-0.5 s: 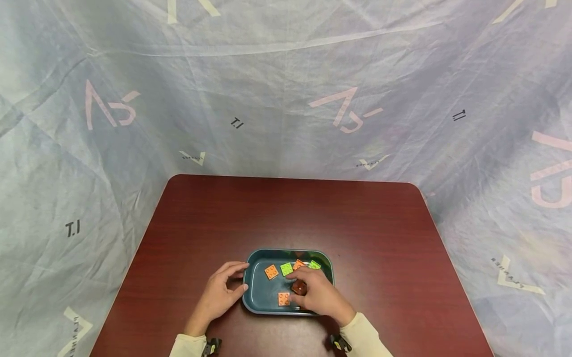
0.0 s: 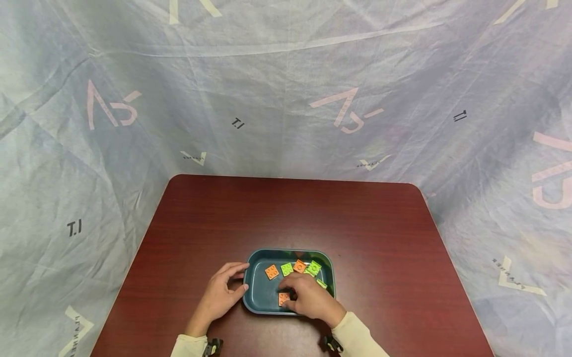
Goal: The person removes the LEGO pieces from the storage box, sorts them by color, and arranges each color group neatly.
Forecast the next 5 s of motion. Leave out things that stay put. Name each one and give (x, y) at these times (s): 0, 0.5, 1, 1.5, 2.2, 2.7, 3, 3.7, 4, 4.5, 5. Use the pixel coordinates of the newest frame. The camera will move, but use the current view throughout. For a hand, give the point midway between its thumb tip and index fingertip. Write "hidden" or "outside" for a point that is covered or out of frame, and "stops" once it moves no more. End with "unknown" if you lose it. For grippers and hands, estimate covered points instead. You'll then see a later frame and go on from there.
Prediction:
orange square LEGO piece: (283, 299) (283, 300) (283, 300) (284, 300) (282, 295) (282, 286) (285, 279) (285, 250) (282, 236) (277, 220) (269, 212)
right hand: (279, 298) (278, 300) (279, 303) (280, 301) (277, 299) (278, 288) (282, 282) (283, 253) (281, 239) (276, 221) (268, 213)

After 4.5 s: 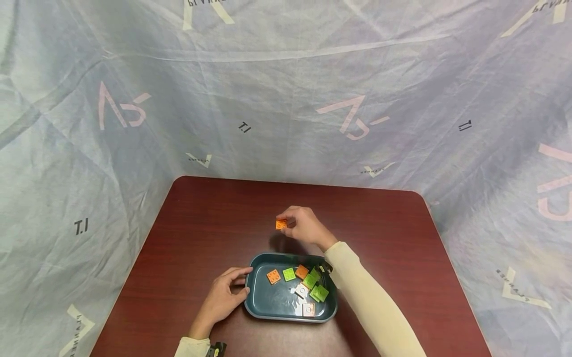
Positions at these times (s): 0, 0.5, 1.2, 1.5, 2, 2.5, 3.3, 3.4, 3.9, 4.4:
orange square LEGO piece: (281, 224) (273, 215) stops
right hand: (280, 225) (272, 217) (272, 214) (273, 216) (269, 216) (270, 217) (272, 213) (273, 211) (270, 208) (266, 223)

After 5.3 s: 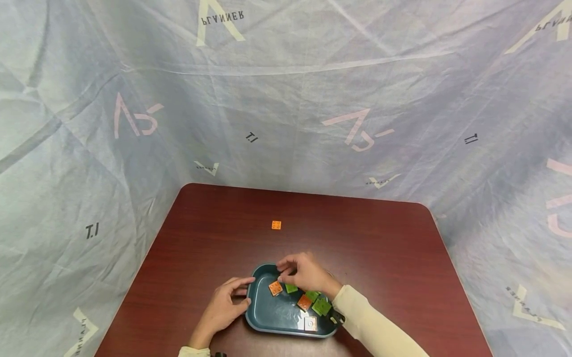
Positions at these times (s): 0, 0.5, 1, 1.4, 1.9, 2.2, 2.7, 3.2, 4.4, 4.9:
orange square LEGO piece: (276, 289) (276, 289) (275, 289) (273, 290) (270, 291) (270, 292) (267, 292) (266, 281) (281, 236) (285, 225)
right hand: (278, 275) (279, 282) (277, 290) (272, 290) (268, 290) (268, 295) (266, 295) (265, 284) (282, 239) (286, 227)

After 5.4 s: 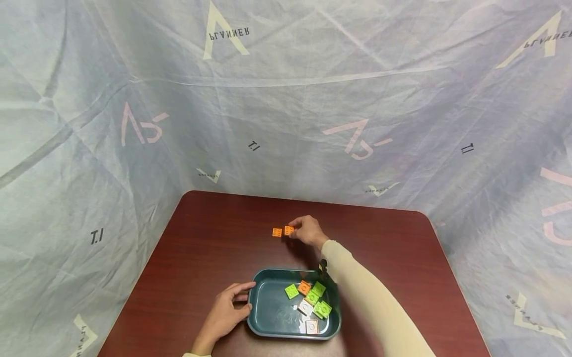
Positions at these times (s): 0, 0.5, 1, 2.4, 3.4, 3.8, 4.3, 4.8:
right hand: (290, 231) (290, 232) (292, 234) (291, 226) (288, 250) (290, 273) (291, 288) (288, 293)

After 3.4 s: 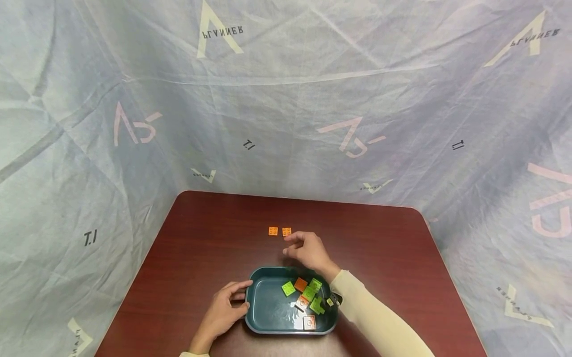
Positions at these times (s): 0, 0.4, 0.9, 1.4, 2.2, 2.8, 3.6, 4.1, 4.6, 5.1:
lime green square LEGO piece: (288, 289) (288, 289) (288, 289) (287, 292) (287, 295) (285, 296) (284, 292) (288, 288) (288, 276) (284, 262)
right hand: (284, 248) (287, 270) (287, 286) (285, 291) (284, 298) (284, 297) (284, 294) (287, 291) (288, 278) (283, 265)

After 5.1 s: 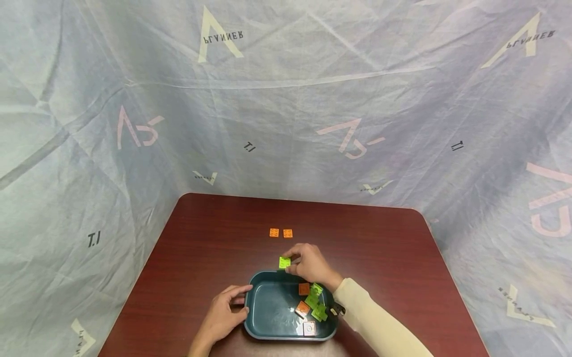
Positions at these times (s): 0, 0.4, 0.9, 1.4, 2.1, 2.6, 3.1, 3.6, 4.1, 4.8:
lime green square LEGO piece: (284, 263) (277, 252) (273, 245) stops
right hand: (284, 265) (278, 254) (274, 248) (271, 247) (273, 247) (272, 248) (273, 246) (277, 242) (280, 243) (295, 263)

